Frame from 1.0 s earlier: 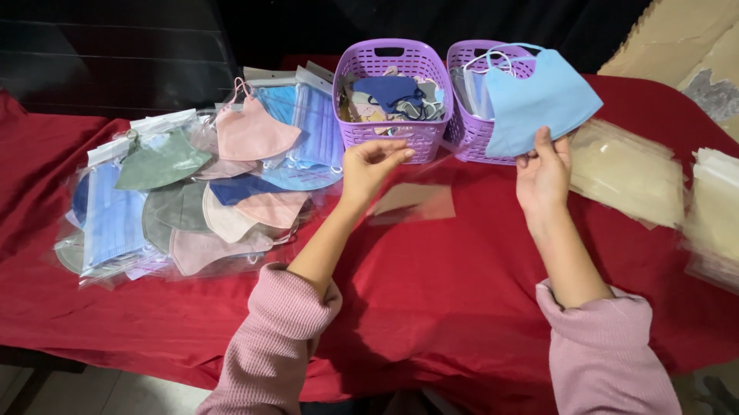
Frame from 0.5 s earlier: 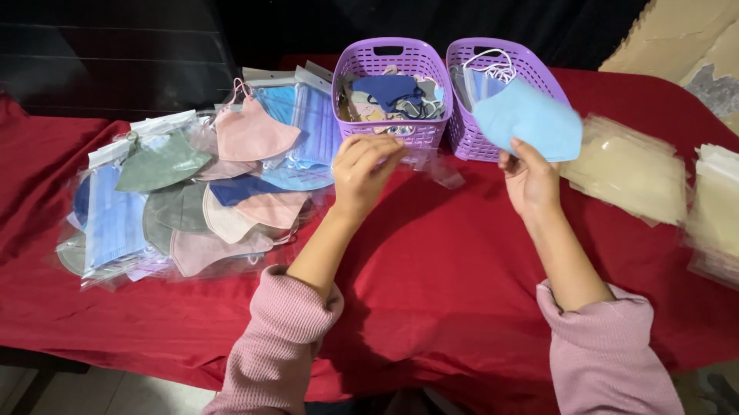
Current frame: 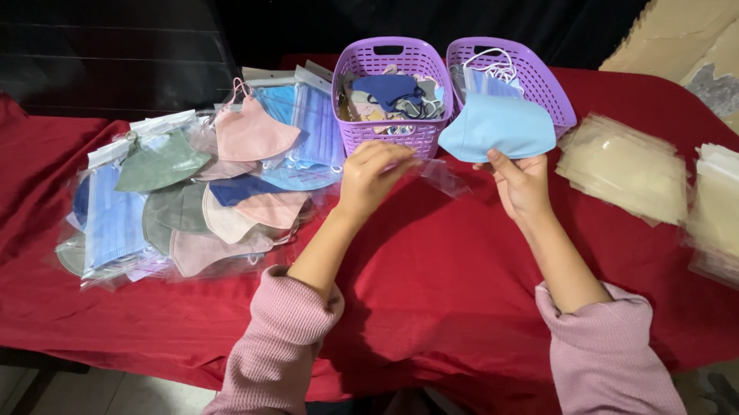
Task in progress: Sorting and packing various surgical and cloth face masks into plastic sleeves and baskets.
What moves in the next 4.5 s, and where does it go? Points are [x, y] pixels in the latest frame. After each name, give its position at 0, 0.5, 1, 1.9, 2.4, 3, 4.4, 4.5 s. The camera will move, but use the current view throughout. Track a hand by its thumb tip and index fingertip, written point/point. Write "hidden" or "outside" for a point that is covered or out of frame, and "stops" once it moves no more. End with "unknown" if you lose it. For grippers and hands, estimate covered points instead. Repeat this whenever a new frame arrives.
light blue cloth face mask: [499, 129] [485, 142] [484, 145] [462, 163] [453, 165] [452, 170] [457, 175] [452, 165]
clear plastic sleeve: [436, 175] [449, 185] [449, 184] [444, 180] [434, 186] [445, 177] [446, 173] [445, 169]
left hand: [415, 159]/[414, 155] [424, 174]/[422, 166] [423, 175]/[421, 164] [423, 168]/[422, 158] [417, 158]/[420, 151] [425, 174]/[422, 166] [433, 178]/[411, 124] [430, 168]/[390, 112]
right hand: [487, 149]/[496, 129] [472, 167]/[482, 145] [469, 172]/[474, 158] [460, 182]/[463, 172] [457, 175]/[465, 159] [461, 179]/[467, 177] [467, 182]/[464, 174] [476, 176]/[475, 174]

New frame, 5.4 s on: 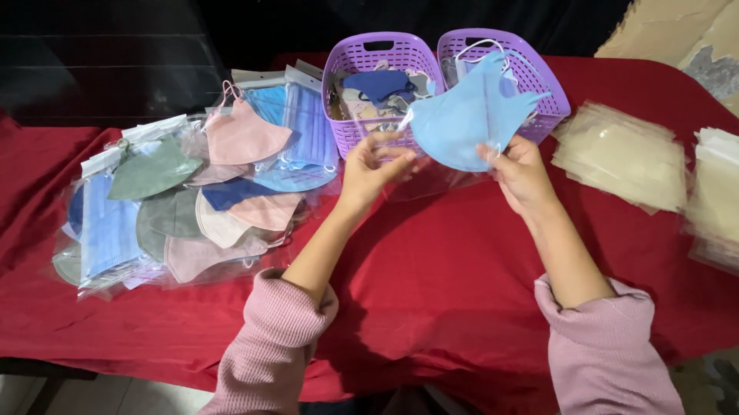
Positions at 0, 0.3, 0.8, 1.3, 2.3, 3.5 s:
light blue cloth face mask: [468, 120] [456, 135] [441, 146] [438, 155] [447, 150] [440, 160]
clear plastic sleeve: [433, 150] [440, 150] [437, 153] [440, 160] [450, 156] [445, 164]
left hand: [412, 157]/[400, 133] [423, 167]/[415, 149] [424, 163]/[414, 150] [424, 167]/[413, 156] [418, 166]/[407, 133] [422, 167]/[425, 152]
right hand: [472, 142]/[477, 136] [458, 159]/[472, 161] [449, 177]/[456, 150] [456, 170]/[471, 159] [462, 161]/[473, 161] [458, 163]/[468, 144]

